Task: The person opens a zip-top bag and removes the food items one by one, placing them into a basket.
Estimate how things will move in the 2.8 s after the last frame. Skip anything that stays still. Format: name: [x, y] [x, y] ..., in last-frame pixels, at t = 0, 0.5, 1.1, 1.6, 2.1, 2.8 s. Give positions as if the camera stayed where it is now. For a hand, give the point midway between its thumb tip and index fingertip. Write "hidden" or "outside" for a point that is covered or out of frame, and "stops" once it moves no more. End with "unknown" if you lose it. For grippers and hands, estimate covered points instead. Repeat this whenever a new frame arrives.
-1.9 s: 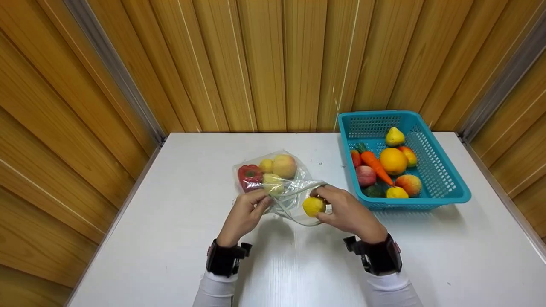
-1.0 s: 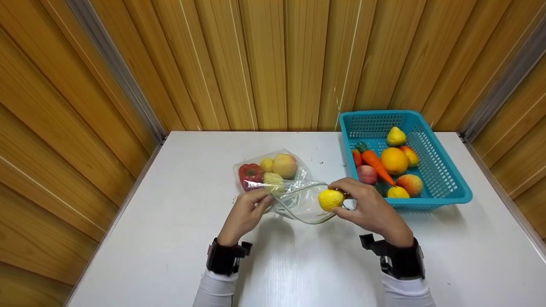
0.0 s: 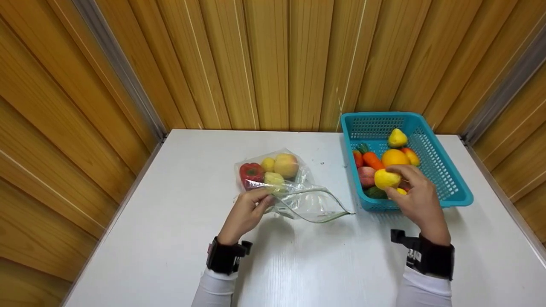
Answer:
yellow lemon: [386, 179] [412, 183] [415, 189] [421, 195] stops
right hand: [392, 181] [416, 186] [409, 185] [363, 188] [321, 210] [309, 215]

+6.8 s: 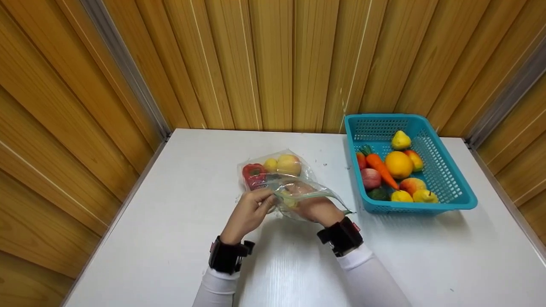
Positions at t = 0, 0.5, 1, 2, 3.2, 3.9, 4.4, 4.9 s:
bumpy pale green pear: hidden [301, 205] [308, 207] [319, 210] [335, 208] [361, 199] [394, 184] [401, 180]

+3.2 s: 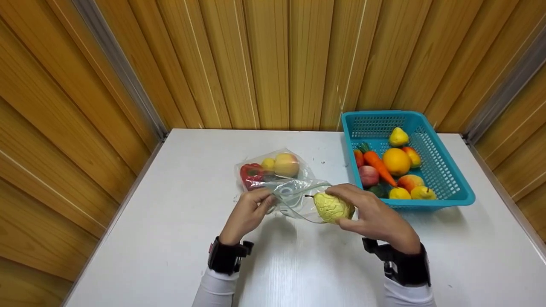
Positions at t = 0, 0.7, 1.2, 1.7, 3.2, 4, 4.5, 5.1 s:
bumpy pale green pear: [333, 206] [358, 197] [391, 181] [399, 177] [389, 185] stops
right hand: [335, 208] [363, 198] [396, 181] [406, 174] [398, 174] [334, 202] [323, 212] [304, 209]

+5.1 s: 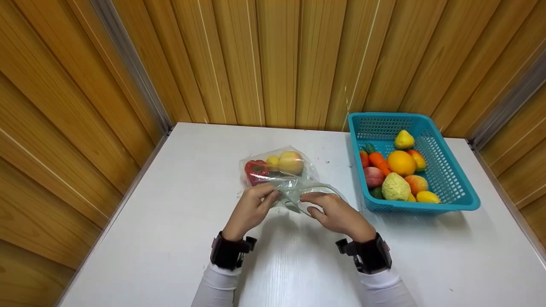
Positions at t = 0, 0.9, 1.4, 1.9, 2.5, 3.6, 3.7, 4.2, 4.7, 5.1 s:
large yellow-pink peach: [291, 162] [291, 162] [291, 162] [291, 162] [290, 161] [291, 167] [292, 168] [292, 174] [293, 178] [294, 180]
right hand: [309, 207] [294, 189] unknown

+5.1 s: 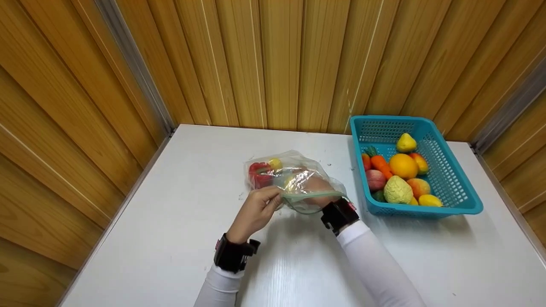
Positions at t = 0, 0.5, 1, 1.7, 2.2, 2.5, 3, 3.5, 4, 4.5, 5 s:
large yellow-pink peach: [296, 182] [298, 187] [303, 192] [315, 198] [320, 202] [322, 205] [327, 207] [332, 209] [339, 210] [356, 206] [373, 199]
right hand: [295, 188] [301, 193] [310, 194] [321, 201] [325, 204] [325, 207] [330, 210] [335, 216] [341, 212] [357, 208] [373, 200]

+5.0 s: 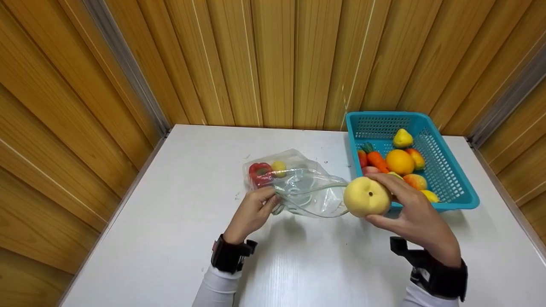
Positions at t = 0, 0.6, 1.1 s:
large yellow-pink peach: [367, 197] [379, 176] [384, 148]
right hand: [369, 197] [386, 176] [390, 148]

